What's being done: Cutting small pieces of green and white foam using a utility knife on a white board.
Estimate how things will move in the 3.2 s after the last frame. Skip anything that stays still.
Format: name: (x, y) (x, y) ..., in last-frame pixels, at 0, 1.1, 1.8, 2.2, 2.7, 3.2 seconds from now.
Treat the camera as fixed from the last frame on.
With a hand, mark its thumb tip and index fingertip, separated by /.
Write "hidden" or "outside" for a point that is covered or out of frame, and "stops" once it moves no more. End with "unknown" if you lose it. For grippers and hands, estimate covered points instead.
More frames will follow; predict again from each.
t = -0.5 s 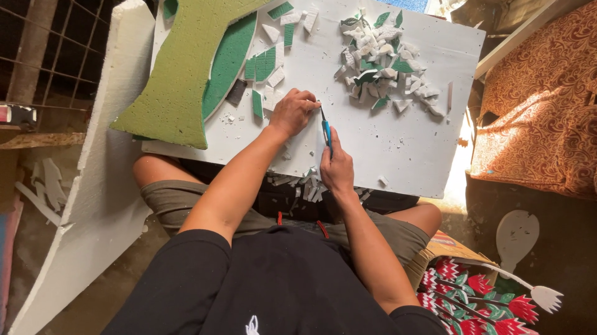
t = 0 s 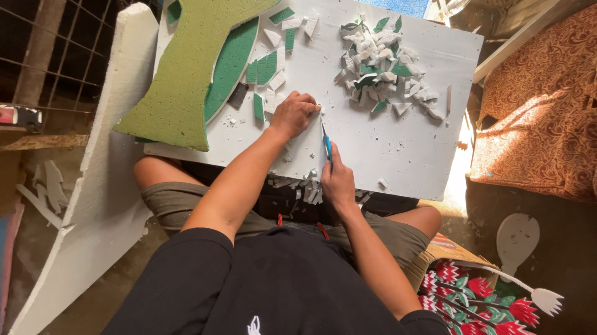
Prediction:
blue utility knife: (327, 143) (360, 131) (358, 130) (360, 130) (358, 131) (342, 142)
small leaf-shaped foam piece: (316, 108) (348, 74) hidden hidden hidden hidden
small green foam block: (252, 72) (252, 72) (302, 95) (330, 108) (303, 156) (318, 122)
left hand: (313, 112)/(317, 114) (343, 83)/(346, 70) (282, 87)/(276, 74) (329, 109)/(328, 101) (301, 156)/(299, 154) (315, 119)/(321, 112)
right hand: (329, 164)/(329, 142) (348, 141)/(348, 155) (348, 143)/(348, 154) (350, 142)/(348, 152) (349, 142)/(347, 153) (340, 157)/(344, 144)

